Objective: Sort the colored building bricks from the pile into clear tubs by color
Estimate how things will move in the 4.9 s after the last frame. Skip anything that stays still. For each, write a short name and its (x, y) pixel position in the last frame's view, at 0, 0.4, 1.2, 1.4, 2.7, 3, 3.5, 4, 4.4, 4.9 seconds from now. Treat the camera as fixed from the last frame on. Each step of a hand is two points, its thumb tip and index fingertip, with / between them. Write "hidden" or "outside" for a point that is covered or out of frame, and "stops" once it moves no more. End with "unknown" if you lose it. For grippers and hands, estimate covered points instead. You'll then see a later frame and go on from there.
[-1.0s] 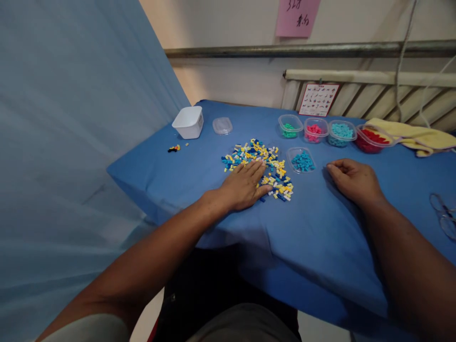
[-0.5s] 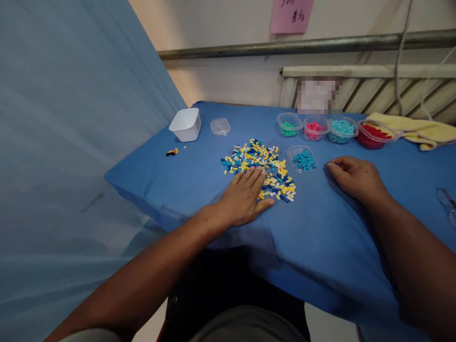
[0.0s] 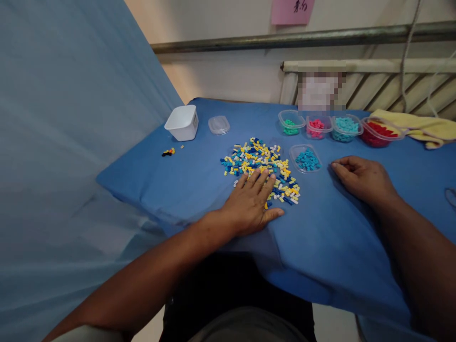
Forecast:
left hand: (284, 214)/(273, 179) (278, 201)/(277, 180) (241, 188)/(246, 191) (240, 187)/(244, 190) (240, 167)/(242, 169) (239, 177)/(243, 180) (240, 183)/(241, 186) (231, 174)/(238, 175) (231, 176)/(232, 180) (239, 173)/(241, 178)

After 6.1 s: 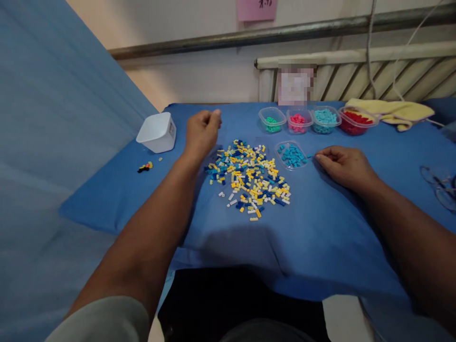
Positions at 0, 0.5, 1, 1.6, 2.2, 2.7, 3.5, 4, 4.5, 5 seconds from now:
small bunch of teal bricks: (309, 159) (312, 157) (298, 158) hidden hidden hidden hidden hidden hidden hidden
small teal brick: hidden hidden hidden hidden (265, 166) (265, 174) (287, 146) hidden hidden hidden
left hand: (218, 111)/(219, 126) (202, 128)/(207, 140) (205, 130)/(209, 141) (208, 130)/(211, 142) (209, 130)/(212, 142) stops
right hand: (317, 157)/(315, 158) (312, 158)/(312, 157) (299, 158)/(297, 157) (278, 187)/(274, 188) (270, 167)/(267, 167) (270, 179)/(264, 174) (288, 148)/(288, 145) (278, 156)/(277, 158) (262, 162)/(259, 165) (272, 149)/(269, 150)

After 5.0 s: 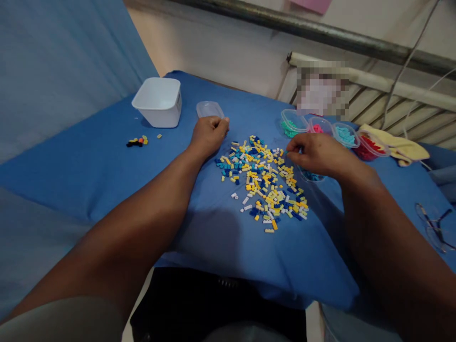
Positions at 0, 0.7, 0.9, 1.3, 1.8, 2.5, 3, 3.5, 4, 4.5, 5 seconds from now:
small teal brick: hidden hidden hidden (259, 170) (259, 174) (295, 150) hidden hidden hidden hidden hidden
small teal brick: hidden hidden hidden hidden hidden hidden hidden hidden hidden (248, 171) (304, 150)
right hand: (292, 156)/(287, 156) (281, 155)/(275, 156) (264, 167)/(257, 168) (266, 170)/(259, 171) (265, 173)/(264, 180) (298, 152)/(294, 151) (261, 169)/(251, 168) (256, 172)/(246, 173) (265, 165)/(252, 164) (255, 170)/(244, 172) (311, 153)/(304, 152)

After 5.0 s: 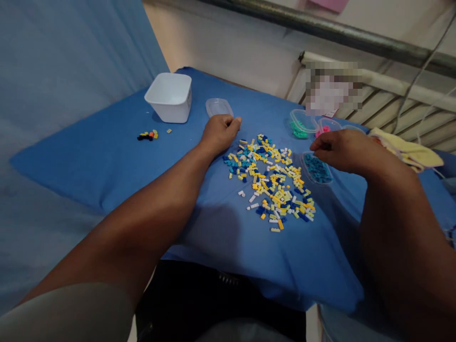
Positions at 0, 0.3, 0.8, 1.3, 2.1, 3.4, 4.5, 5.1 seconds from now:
right hand: (319, 153)/(312, 152) (312, 151)/(308, 152) (278, 160)/(266, 153) (278, 155)/(267, 150) (281, 156)/(271, 153) (263, 175)/(257, 169) (275, 181)/(270, 185) (276, 153)/(268, 155)

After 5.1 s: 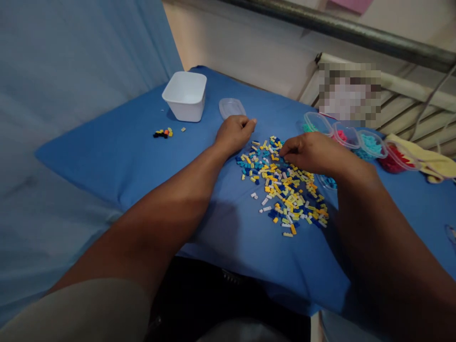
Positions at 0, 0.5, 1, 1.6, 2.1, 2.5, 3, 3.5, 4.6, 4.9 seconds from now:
small teal brick: hidden (280, 160) (281, 160) (331, 154) hidden hidden hidden hidden hidden hidden
right hand: (289, 155)/(280, 156) (287, 160)/(278, 158) (287, 160)/(279, 161) (335, 158)/(330, 154) (307, 159)/(299, 159) (291, 171)/(287, 173) (289, 159)/(283, 158) (274, 164)/(262, 162) (265, 161)/(255, 159) (267, 162)/(258, 161)

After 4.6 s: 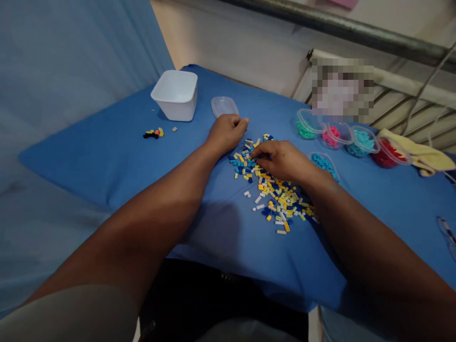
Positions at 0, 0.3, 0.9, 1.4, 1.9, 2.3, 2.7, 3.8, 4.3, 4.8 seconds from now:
small teal brick: (252, 159) (253, 158) (315, 149) hidden hidden hidden hidden hidden hidden hidden
small light turquoise brick: hidden hidden hidden hidden hidden hidden hidden (278, 152) (298, 137) hidden
left hand: (248, 119)/(243, 134) (248, 118)/(244, 134) (248, 118)/(244, 133) (247, 122)/(241, 134) (292, 149)/(295, 150) (290, 153)/(290, 157) (302, 144)/(306, 145) (269, 154)/(268, 158) (295, 142)/(298, 138) (357, 121)/(365, 120)
right hand: (259, 160)/(249, 158) (260, 161)/(251, 160) (319, 154)/(311, 150) (351, 170)/(347, 167) (342, 168)/(339, 164) (342, 165)/(336, 163) (340, 166)/(335, 163) (338, 168)/(335, 165) (338, 167)/(333, 164) (335, 164)/(330, 161)

